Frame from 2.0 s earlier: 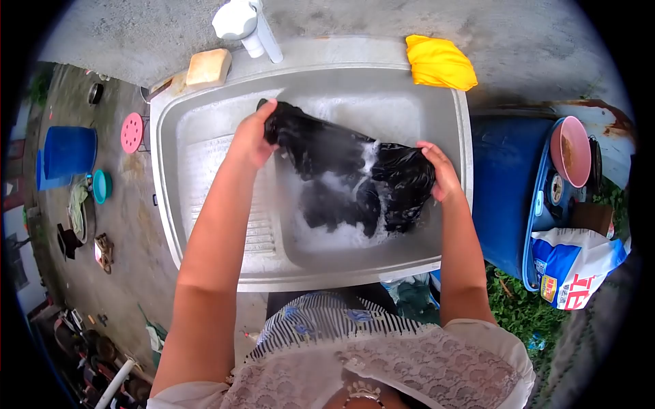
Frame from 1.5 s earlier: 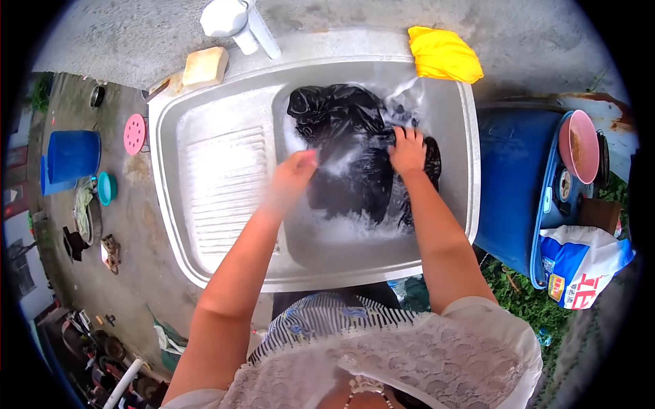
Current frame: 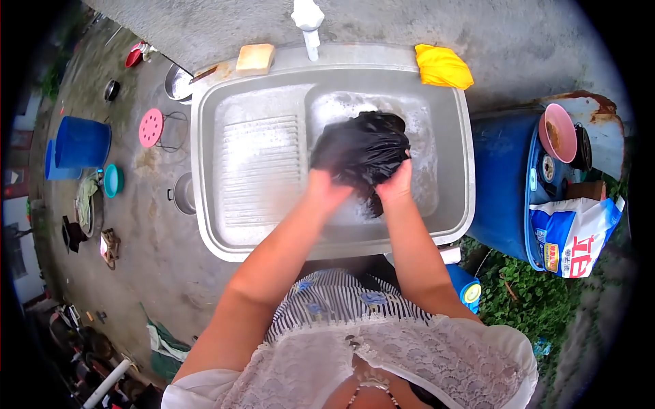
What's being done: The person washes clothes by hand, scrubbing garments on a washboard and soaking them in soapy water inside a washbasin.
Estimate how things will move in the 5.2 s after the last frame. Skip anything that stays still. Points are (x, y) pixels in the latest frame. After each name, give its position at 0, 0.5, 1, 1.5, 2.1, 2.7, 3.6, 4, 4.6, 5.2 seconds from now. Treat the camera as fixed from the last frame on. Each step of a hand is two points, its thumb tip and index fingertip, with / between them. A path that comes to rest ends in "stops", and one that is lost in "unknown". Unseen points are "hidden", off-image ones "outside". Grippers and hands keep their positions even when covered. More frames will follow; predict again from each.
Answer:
black garment: (362, 151) (319, 181) (360, 167) (368, 208) (439, 58) (441, 63) stops
black garment: hidden (405, 139) (405, 139) (405, 139) (405, 139) (382, 152) (224, 171) (213, 157) (211, 157) (216, 172)
left hand: (340, 142)/(355, 137) (301, 140)/(339, 140) (350, 152)/(353, 151) (361, 214)/(359, 214) (404, 53)/(396, 58) (339, 162)/(335, 173) (242, 172)/(242, 176) (240, 135)/(234, 137) (244, 145)/(241, 147) (248, 155)/(247, 159)
right hand: (399, 140)/(378, 127) (336, 194)/(325, 165) (361, 139)/(351, 146) (338, 181)/(336, 179) (477, 64)/(488, 60) (372, 176)/(391, 161) (253, 179)/(256, 175) (237, 135)/(245, 136) (245, 147)/(253, 148) (250, 160)/(255, 158)

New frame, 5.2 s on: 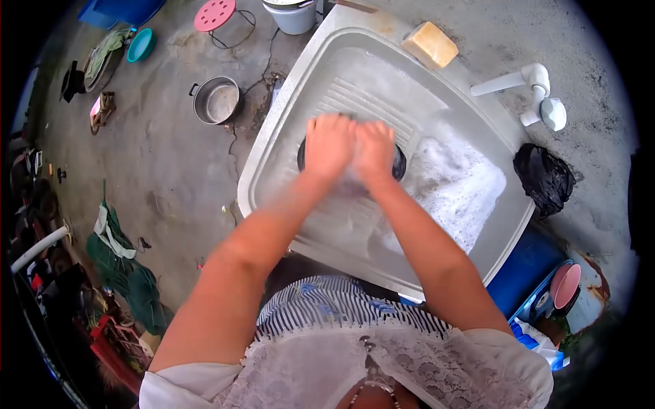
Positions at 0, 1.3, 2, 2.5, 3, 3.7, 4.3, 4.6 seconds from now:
black garment: (352, 158) (347, 147) (347, 153) (352, 157) (349, 185) (345, 157) (347, 166) (341, 182)
left hand: (353, 131)/(347, 133) (352, 102)/(346, 104) (350, 105)/(345, 105) (354, 122)/(348, 123) (353, 160)/(348, 161) (352, 114)/(347, 118) (357, 130)/(351, 132) (354, 137)/(349, 134)
right hand: (351, 138)/(356, 137) (363, 105)/(363, 104) (363, 116)/(365, 111) (358, 122)/(361, 122) (357, 164)/(359, 160) (362, 112)/(362, 113) (363, 141)/(361, 134) (367, 147)/(368, 138)

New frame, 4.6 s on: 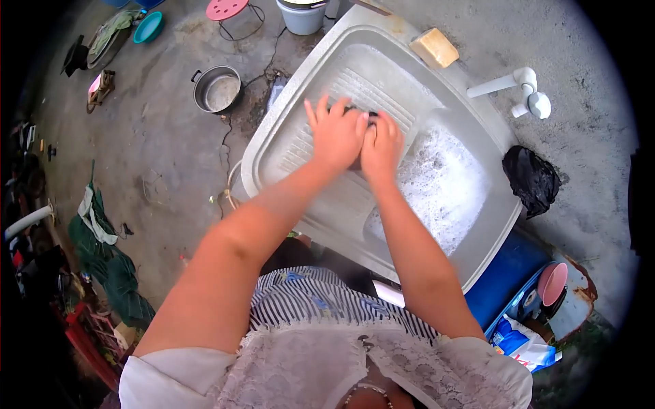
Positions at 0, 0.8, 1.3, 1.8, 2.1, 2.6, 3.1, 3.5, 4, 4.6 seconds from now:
black garment: (358, 141) (362, 164) (375, 167) (481, 188) (464, 191) (433, 198) (480, 183) (423, 205) (500, 195) (402, 129)
left hand: (361, 119)/(355, 117) (363, 144)/(357, 145) (330, 161)/(321, 146) (380, 82)/(391, 86) (386, 121)/(393, 127) (375, 177)/(380, 173) (393, 90)/(412, 82) (365, 203)/(374, 203) (504, 194)/(509, 187) (350, 105)/(361, 122)
right hand: (372, 131)/(372, 124) (370, 144)/(366, 139) (422, 178)/(426, 176) (557, 229)/(555, 229) (511, 247)/(513, 242) (411, 243)/(417, 222) (513, 246)/(519, 234) (439, 253)/(435, 244) (489, 227)/(509, 167) (440, 151)/(455, 111)

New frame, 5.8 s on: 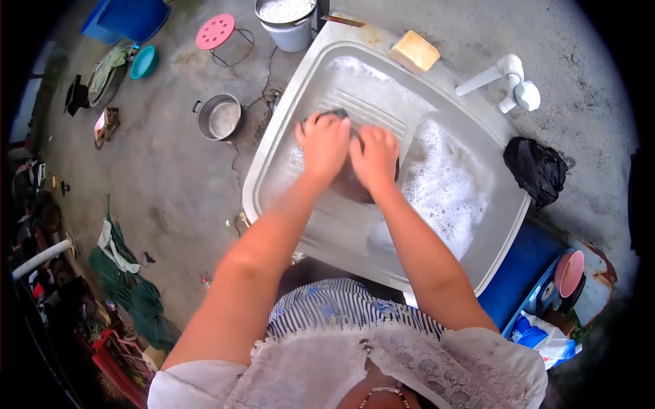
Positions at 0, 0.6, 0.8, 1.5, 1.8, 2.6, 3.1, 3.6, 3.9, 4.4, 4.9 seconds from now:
black garment: (349, 161) (353, 163) (353, 178) (356, 176) (357, 155) (349, 171) (354, 145) (355, 162) (357, 169) (359, 192) (437, 206)
left hand: (348, 128)/(344, 127) (347, 122)/(344, 126) (347, 177)/(345, 179) (352, 154)/(348, 153) (357, 111)/(348, 112) (348, 173)/(344, 171) (354, 121)/(345, 118) (351, 164)/(349, 165) (354, 159)/(352, 162) (333, 192)/(322, 175) (342, 150)/(344, 152)
right hand: (356, 140)/(361, 136) (364, 133)/(363, 130) (357, 182)/(359, 180) (356, 153)/(359, 157) (365, 117)/(370, 113) (359, 187)/(358, 180) (365, 127)/(368, 119) (361, 171)/(365, 171) (363, 153)/(361, 156) (392, 204)/(398, 192) (503, 239)/(506, 234)

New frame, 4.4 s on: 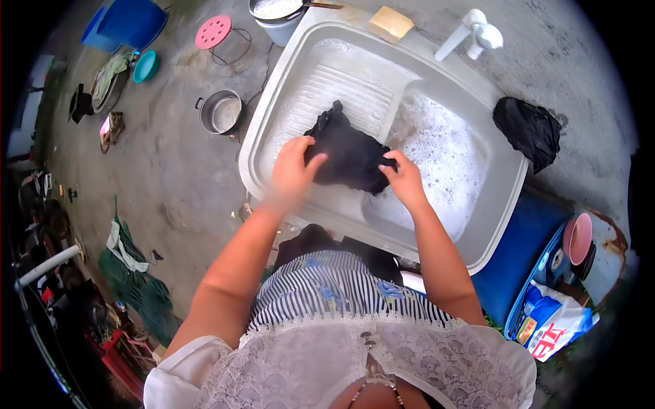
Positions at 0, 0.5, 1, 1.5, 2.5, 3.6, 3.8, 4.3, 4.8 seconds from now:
black garment: (348, 153) (426, 162) (402, 173) (450, 177) (427, 166) (422, 170) (393, 142) (348, 132) (349, 106)
left hand: (322, 152)/(311, 137) (326, 109)/(328, 111) (374, 134)/(382, 136) (359, 98)/(355, 101) (419, 167)/(423, 141) (415, 141)/(430, 152) (386, 130)/(398, 132) (339, 141)/(338, 131) (336, 100)/(332, 86)
right hand: (382, 165)/(388, 154) (502, 200)/(505, 196) (402, 176)/(406, 169) (541, 204)/(537, 194) (437, 171)/(449, 161) (445, 156)/(439, 143) (425, 134)/(421, 133) (339, 153)/(343, 144) (358, 87)/(370, 67)

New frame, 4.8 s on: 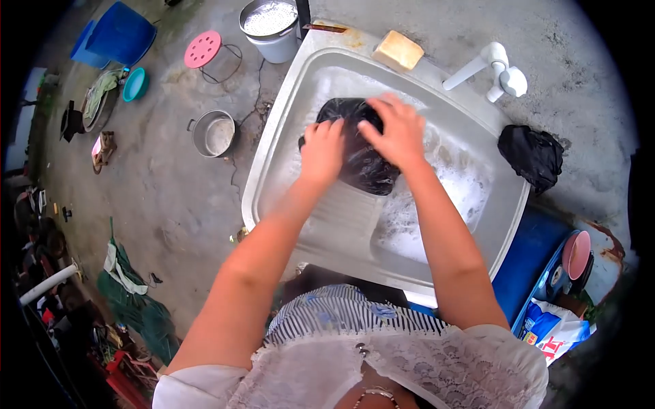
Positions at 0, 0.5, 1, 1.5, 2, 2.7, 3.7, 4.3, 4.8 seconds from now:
black garment: (356, 145) (346, 168) (348, 161) (350, 154) (349, 142) (350, 148) (351, 174) stops
left hand: (342, 138)/(337, 123) (341, 174)/(338, 166) (339, 152)/(333, 153) (347, 118)/(339, 117) (340, 104)/(335, 108) (344, 105)/(338, 108) (342, 171)/(337, 170) (342, 178)/(338, 175) (346, 173)/(341, 170)
right hand: (365, 124)/(377, 100) (341, 180)/(341, 175) (355, 166)/(357, 157) (355, 124)/(359, 122) (353, 102)/(355, 101) (354, 103)/(358, 103) (344, 166)/(347, 163) (349, 172)/(351, 166) (352, 175)/(355, 170)

